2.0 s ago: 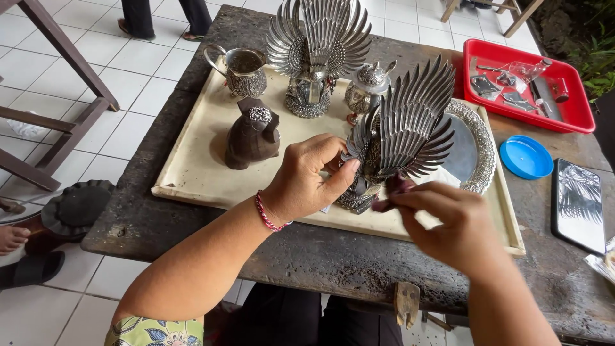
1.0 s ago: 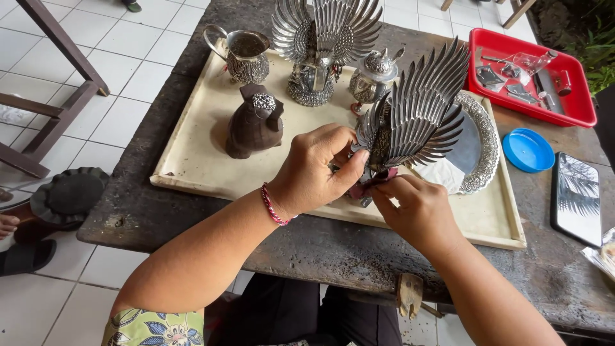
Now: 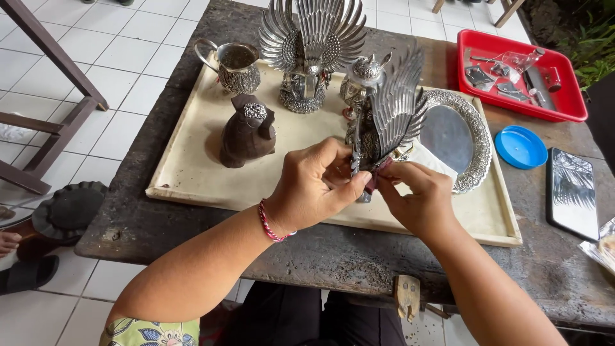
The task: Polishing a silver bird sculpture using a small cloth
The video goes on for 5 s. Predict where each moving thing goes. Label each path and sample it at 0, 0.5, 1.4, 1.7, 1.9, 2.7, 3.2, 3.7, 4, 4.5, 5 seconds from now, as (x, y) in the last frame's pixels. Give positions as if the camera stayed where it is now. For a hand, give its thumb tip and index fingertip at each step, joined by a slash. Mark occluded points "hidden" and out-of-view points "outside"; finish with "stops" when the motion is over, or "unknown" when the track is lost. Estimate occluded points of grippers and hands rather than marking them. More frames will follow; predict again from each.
small maroon polishing cloth: (377, 176) (376, 177) (377, 180) (371, 187) (379, 181) (374, 184) (373, 185) (370, 183) (367, 186) (377, 178) (373, 180)
left hand: (364, 175)/(354, 163) (334, 153)/(348, 128) (349, 174)/(354, 118) (352, 176)/(351, 122) (358, 178)/(353, 122) stops
right hand: (376, 177)/(380, 175) (378, 178)/(381, 174) (375, 173)/(376, 169) (370, 183)/(373, 181) (380, 175)/(386, 173) (370, 178)/(378, 180) (366, 183)/(372, 186) (361, 186)/(372, 184) (363, 186)/(372, 184) (366, 175)/(371, 182) (367, 180)/(373, 184)

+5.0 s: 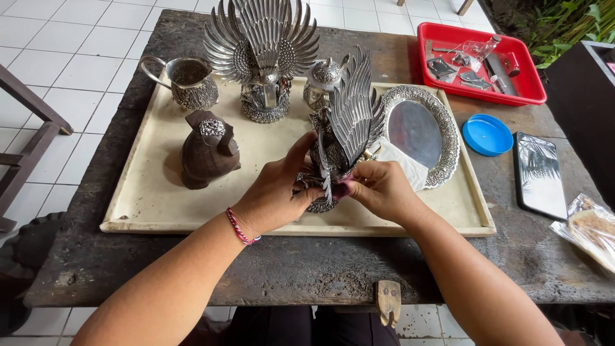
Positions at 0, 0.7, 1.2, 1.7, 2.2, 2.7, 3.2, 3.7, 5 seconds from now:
small maroon polishing cloth: (343, 186) (343, 188) (339, 193) (346, 185) (340, 190) (337, 197) (333, 200) (340, 195) (328, 205)
right hand: (336, 187)/(344, 190) (336, 192)/(344, 194) (332, 196)/(343, 192) (335, 185)/(346, 181) (332, 198)/(341, 193) (329, 200)/(342, 190) (328, 205)/(341, 194) (339, 191)/(340, 191) (331, 198)/(342, 191)

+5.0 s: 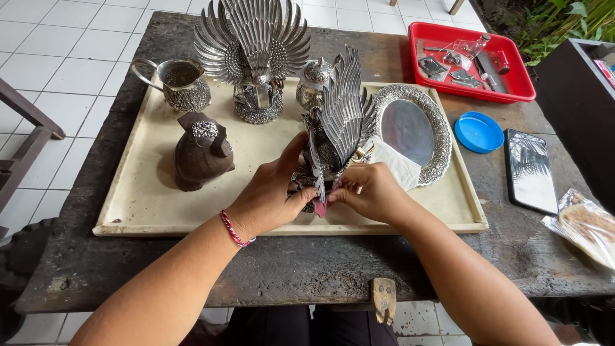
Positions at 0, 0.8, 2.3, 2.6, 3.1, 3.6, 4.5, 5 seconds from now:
small maroon polishing cloth: (323, 204) (323, 208) (399, 146) (376, 147) (392, 129) (389, 120) (417, 66) (354, 135)
left hand: (315, 187)/(306, 130) (324, 201)/(310, 129) (317, 196)/(315, 131) (316, 193)/(314, 134) (320, 196)/(318, 136) (323, 196)/(323, 142) (315, 195)/(322, 146) (323, 203)/(318, 125)
right hand: (326, 196)/(337, 190) (327, 199)/(339, 201) (404, 148)/(406, 133) (369, 147)/(376, 153) (399, 121)/(403, 126) (393, 116)/(392, 112) (427, 58)/(424, 55) (360, 145)/(354, 139)

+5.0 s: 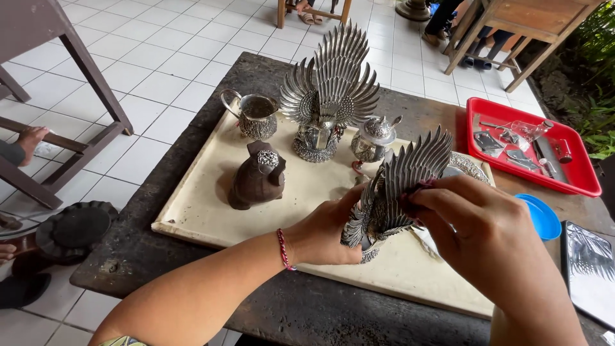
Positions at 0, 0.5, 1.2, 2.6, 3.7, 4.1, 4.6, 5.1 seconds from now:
small maroon polishing cloth: (415, 197) (390, 204) (401, 186) (457, 167) (415, 185) (431, 176) (397, 207) (405, 187)
left hand: (363, 253)/(374, 178) (362, 242)/(372, 227) (364, 241)/(377, 216) (360, 241)/(374, 196) (361, 241)/(371, 216) (361, 240)/(369, 227) (360, 237)/(368, 229) (362, 240)/(371, 221)
right hand: (419, 207)/(415, 201) (394, 220)/(388, 203) (401, 195)/(402, 188) (454, 164)/(465, 168) (417, 196)/(425, 187) (435, 177)/(444, 179) (397, 215)/(399, 215) (400, 195)/(412, 193)

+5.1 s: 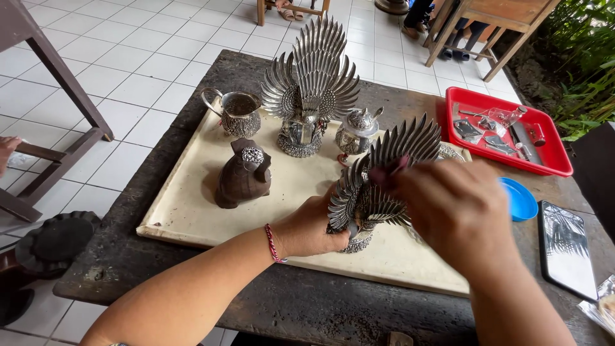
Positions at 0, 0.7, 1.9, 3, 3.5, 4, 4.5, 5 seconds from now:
small maroon polishing cloth: (387, 175) (370, 197) (411, 161) (377, 189) (395, 170) (390, 180) (370, 202) (418, 160)
left hand: (350, 231)/(358, 211) (347, 230)/(356, 216) (349, 229)/(359, 211) (348, 232)/(359, 204) (346, 232)/(353, 212) (347, 227)/(352, 218) (344, 230)/(351, 221) (344, 231)/(348, 225)
right hand: (383, 183)/(395, 181) (379, 206)/(378, 203) (414, 162)/(422, 168) (380, 196)/(389, 196) (388, 176)/(408, 184) (381, 187)/(401, 193) (378, 205)/(381, 207) (422, 153)/(436, 161)

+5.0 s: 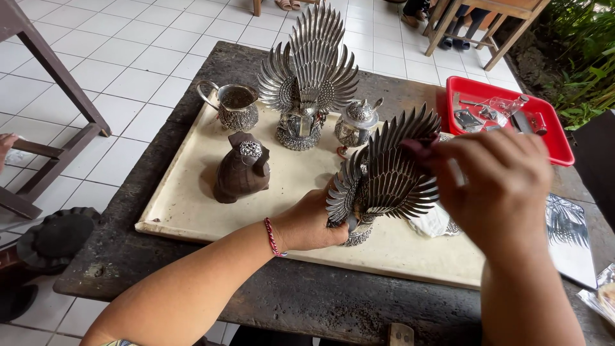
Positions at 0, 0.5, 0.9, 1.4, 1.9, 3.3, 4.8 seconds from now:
small maroon polishing cloth: (418, 151) (407, 158) (398, 161) (362, 189) (405, 172) (365, 199) (371, 186)
left hand: (344, 224)/(348, 217) (345, 223)/(351, 216) (342, 224)/(343, 223) (351, 224)/(357, 212) (350, 225)/(353, 192) (350, 228)/(357, 202) (351, 229)/(356, 200)
right hand: (422, 144)/(436, 151) (407, 164)/(419, 167) (410, 169)/(411, 167) (370, 187)/(371, 182) (413, 170)/(422, 166) (379, 200)/(379, 201) (378, 186)/(378, 190)

